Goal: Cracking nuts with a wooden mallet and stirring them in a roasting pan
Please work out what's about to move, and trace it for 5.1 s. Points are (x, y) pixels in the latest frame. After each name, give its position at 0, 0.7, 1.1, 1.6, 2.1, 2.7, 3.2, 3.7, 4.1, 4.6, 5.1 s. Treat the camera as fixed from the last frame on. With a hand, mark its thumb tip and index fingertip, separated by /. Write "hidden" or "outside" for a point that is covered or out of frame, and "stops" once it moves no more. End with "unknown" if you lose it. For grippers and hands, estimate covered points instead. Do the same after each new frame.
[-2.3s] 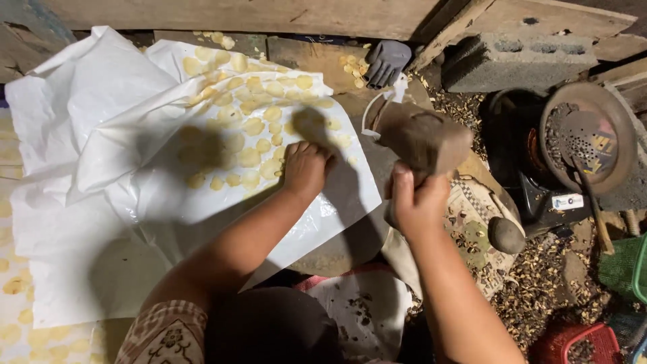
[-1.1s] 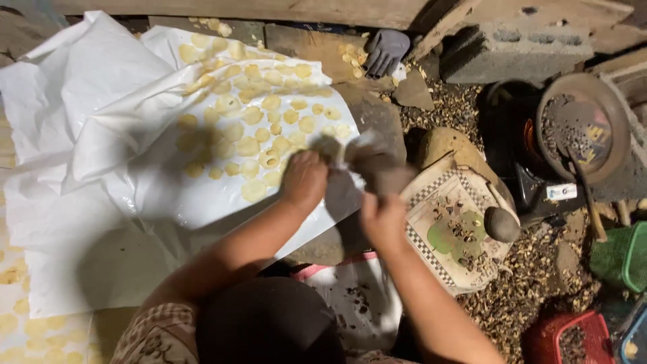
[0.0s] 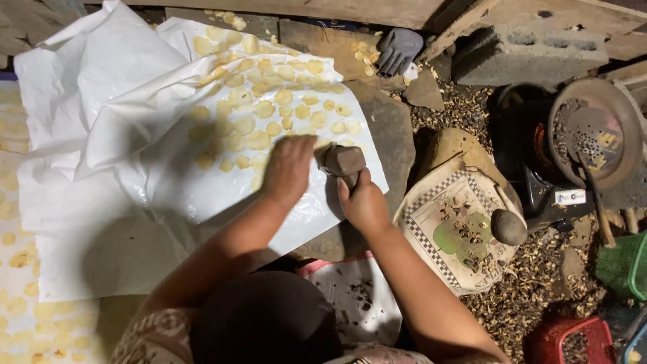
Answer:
wooden-handled mallet: (347, 168) (350, 171) (357, 161) (329, 171) (327, 171) (314, 187) (314, 187) (315, 158) (321, 187) (332, 202) (349, 218)
perforated metal skimmer: (584, 155) (584, 155) (584, 155) (584, 155) (584, 155) (584, 155) (584, 155) (584, 155) (584, 155) (584, 155) (604, 169)
white plastic sheet with flattened chips: (202, 157) (196, 161) (197, 161) (200, 160) (199, 161) (197, 164) (192, 168) (186, 166) (199, 163) (202, 155) (244, 123)
left hand: (312, 159)/(315, 146) (279, 166)/(281, 156) (313, 170)/(315, 161) (280, 165)/(279, 144) (275, 168)/(270, 163) (274, 179)/(272, 172) (256, 172)/(259, 165) (256, 173)/(258, 164) (273, 168)/(256, 132) (267, 140)/(246, 106) unknown
right hand: (348, 184)/(363, 184) (343, 187)/(362, 184) (350, 175)/(368, 176) (326, 189)/(345, 186) (323, 185)/(344, 183) (318, 205)/(334, 203) (308, 201)/(331, 199) (312, 182)/(331, 178) (315, 204)/(335, 197) (336, 226)/(352, 212) (623, 228)/(629, 232)

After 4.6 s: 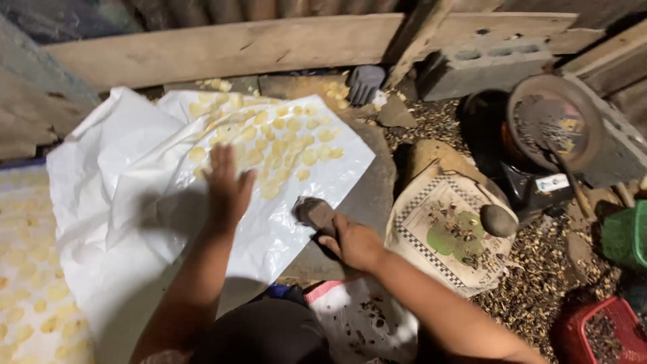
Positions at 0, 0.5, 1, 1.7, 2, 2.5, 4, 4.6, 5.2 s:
wooden-handled mallet: (320, 218) (340, 228) stops
perforated metal skimmer: (552, 148) (574, 151) (612, 142) (599, 122) (616, 140) (591, 155) (555, 137) (541, 149) (556, 142)
white plastic sheet with flattened chips: (202, 197) (283, 175) stops
handful of roasted nuts: hidden hidden hidden hidden hidden hidden (585, 130) (562, 144) (462, 183)
right hand: (328, 239)/(342, 226) (595, 199)/(604, 202) (624, 199)/(623, 184) (605, 194)/(613, 177) (634, 210)/(641, 193) (600, 213)/(613, 210) (580, 200)/(585, 197) (572, 214)/(574, 210) (602, 230)/(609, 219)

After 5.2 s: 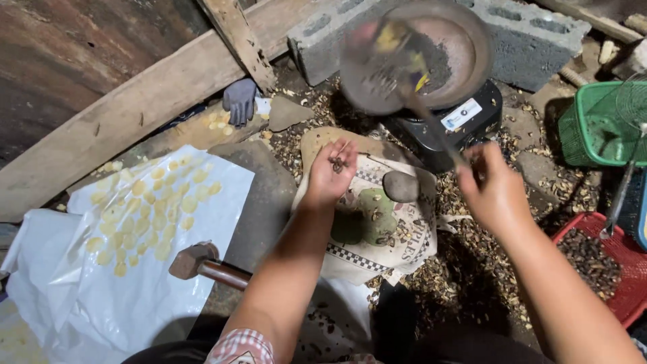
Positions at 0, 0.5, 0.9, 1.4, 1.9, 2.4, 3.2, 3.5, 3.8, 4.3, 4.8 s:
perforated metal skimmer: (399, 86) (424, 80) stops
round grey stone: (401, 186) (401, 186) (395, 188) (384, 207) (379, 208) (364, 214) (359, 209) (367, 203) (358, 203) (364, 204) (346, 211)
left hand: (328, 141)/(341, 138) (308, 207)/(312, 207) (361, 221)/(360, 214) (367, 221)/(363, 211) (352, 217)/(349, 210) (350, 213)/(351, 206) (340, 215)/(336, 210) (344, 213)/(341, 207) (346, 212)/(343, 205) (338, 213)/(334, 208) (333, 218)/(331, 209)
right hand: (459, 170)/(465, 154) (318, 207)/(319, 191) (393, 214)/(393, 190) (380, 219)/(381, 195) (377, 217)/(379, 198) (364, 224)/(362, 203) (360, 219)/(358, 199) (365, 212)/(368, 193) (357, 216)/(357, 195) (361, 209)/(368, 194) (346, 218)/(342, 199)

